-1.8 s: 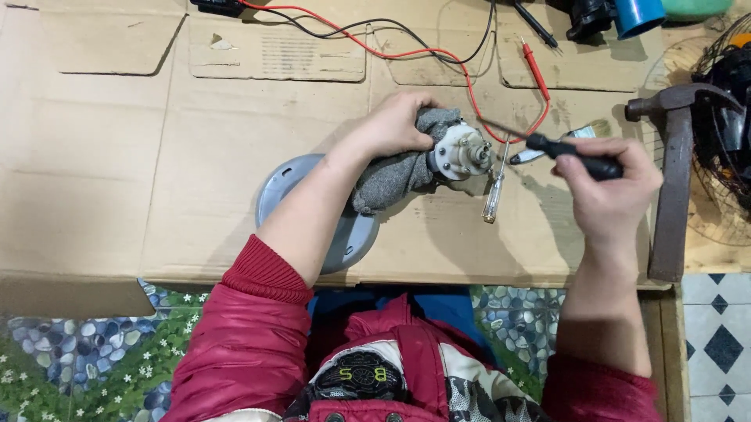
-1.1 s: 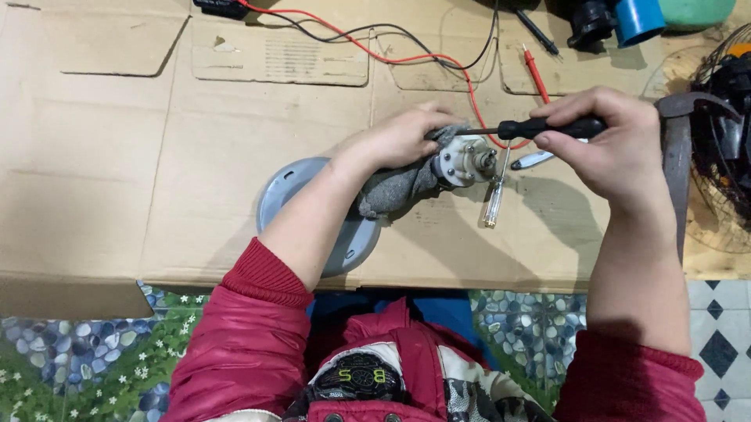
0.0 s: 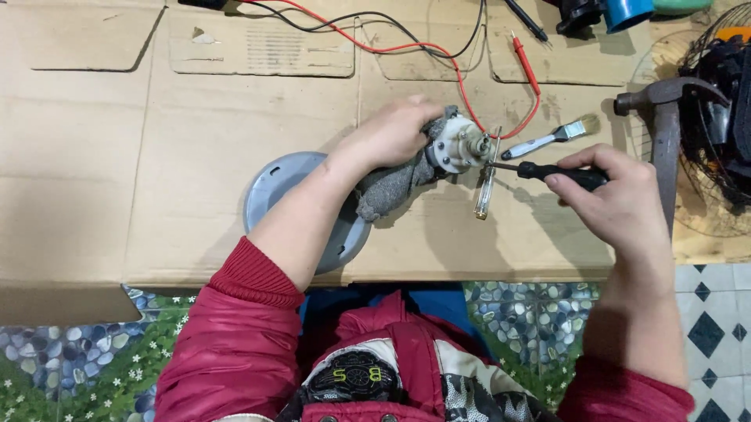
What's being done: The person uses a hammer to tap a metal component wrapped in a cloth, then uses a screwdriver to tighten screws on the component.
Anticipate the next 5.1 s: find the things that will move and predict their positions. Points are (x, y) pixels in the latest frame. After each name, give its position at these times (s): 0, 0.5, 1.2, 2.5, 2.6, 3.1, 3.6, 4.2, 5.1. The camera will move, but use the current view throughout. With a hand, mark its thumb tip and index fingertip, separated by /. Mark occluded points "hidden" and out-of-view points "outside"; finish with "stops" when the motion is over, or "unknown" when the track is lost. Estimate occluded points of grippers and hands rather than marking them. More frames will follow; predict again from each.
black-handled screwdriver: (544, 172) (586, 148) (511, 163) (490, 144) (488, 146) (486, 143) (487, 140) (487, 153) (479, 158)
left hand: (415, 132)/(445, 112) (423, 137)/(439, 127) (425, 142)/(440, 131) (426, 140)/(436, 132) (426, 140)/(437, 133) (426, 140)/(436, 132) (422, 135)/(431, 129) (413, 127)/(424, 120) (412, 128)/(423, 119)
right hand: (553, 175)/(560, 167) (614, 173)/(611, 145) (549, 163)/(531, 171) (499, 145)/(534, 121) (501, 147)/(511, 127) (529, 151)/(507, 143) (516, 147)/(511, 132) (508, 158)/(509, 164) (497, 170)/(496, 171)

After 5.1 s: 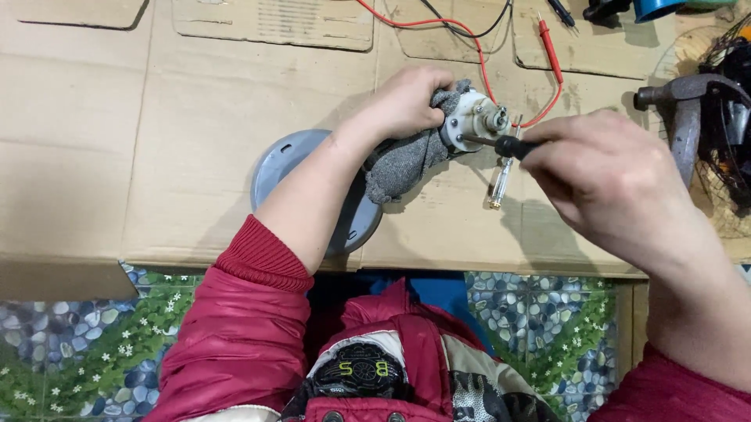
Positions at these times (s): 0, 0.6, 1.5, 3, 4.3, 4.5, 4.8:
black-handled screwdriver: (512, 147) (530, 142) (598, 188) (546, 167) (552, 140) stops
right hand: (530, 161)/(530, 162) (546, 156)/(552, 120) (677, 191)/(644, 185) (636, 173)/(598, 180) (682, 165)/(617, 158) (681, 171)/(613, 166) (655, 176)/(601, 172)

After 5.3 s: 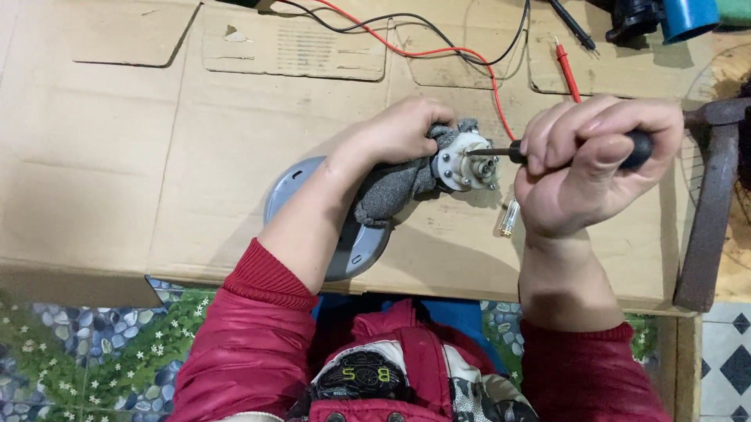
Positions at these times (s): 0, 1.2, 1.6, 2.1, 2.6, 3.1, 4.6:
black-handled screwdriver: (520, 151) (578, 155) (527, 185) (505, 171) (594, 175) (607, 173) (615, 168)
left hand: (425, 144)/(441, 138) (420, 139)/(431, 136) (425, 143)/(443, 138) (425, 142)/(444, 140) (421, 132)/(454, 129) stops
right hand: (620, 148)/(600, 132) (702, 199)/(676, 196) (611, 243)/(574, 213) (563, 225)/(541, 207) (672, 164)/(651, 189) (725, 153)/(688, 164) (642, 149)/(669, 149)

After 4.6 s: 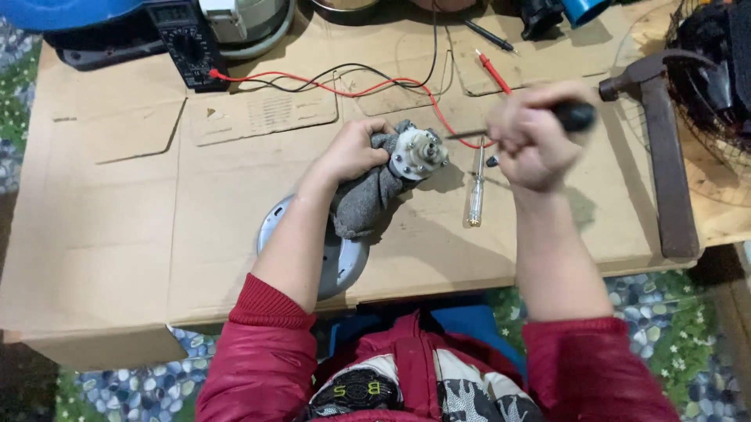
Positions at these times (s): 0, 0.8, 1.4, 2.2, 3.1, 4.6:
black-handled screwdriver: (498, 131) (482, 155) (480, 159) (460, 163) (421, 182) (401, 172)
right hand: (514, 111)/(526, 104) (553, 139)/(539, 141) (543, 149)/(537, 150) (539, 144)/(519, 151) (468, 230)/(460, 211) (422, 200)/(427, 192)

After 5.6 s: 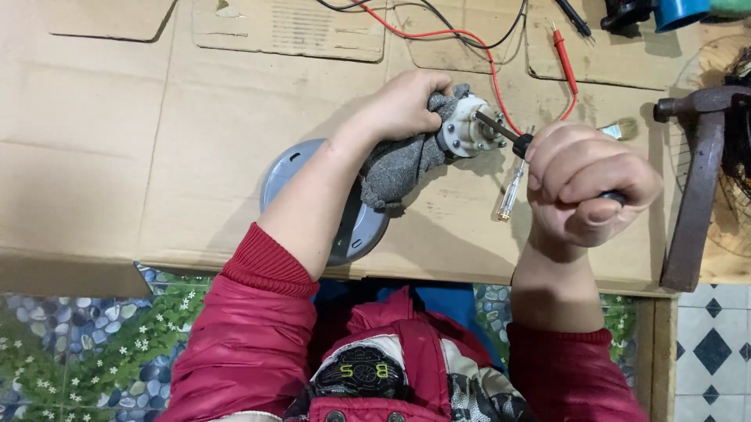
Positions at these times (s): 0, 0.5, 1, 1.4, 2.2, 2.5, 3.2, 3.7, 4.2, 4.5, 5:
black-handled screwdriver: (524, 145) (536, 141) (570, 137) (601, 143) (662, 144) (636, 131) (620, 179) (593, 182) (590, 186) (607, 166) (593, 176)
right hand: (600, 210)/(567, 197) (637, 151)/(603, 160) (657, 147)/(626, 155) outside/(684, 164) outside/(723, 145) (735, 125)/(702, 131) (729, 212)/(683, 218) (678, 228)/(630, 226) (670, 241)/(637, 239) (723, 179)/(695, 169) (681, 197)/(692, 187)

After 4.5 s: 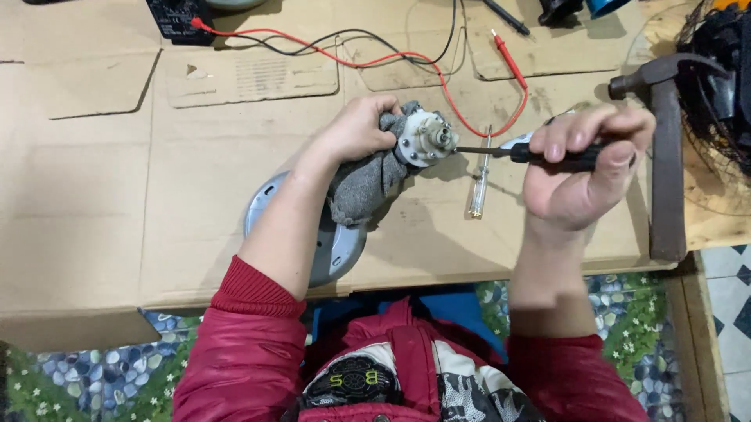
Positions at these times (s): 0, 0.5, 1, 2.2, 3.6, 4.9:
black-handled screwdriver: (526, 152) (516, 163) (505, 157) (485, 179) (448, 155) (419, 141)
right hand: (620, 147)/(602, 141) (589, 169)/(602, 158) (573, 165)/(579, 159) (550, 222)/(524, 223) (497, 174)/(498, 189) (441, 149)/(459, 167)

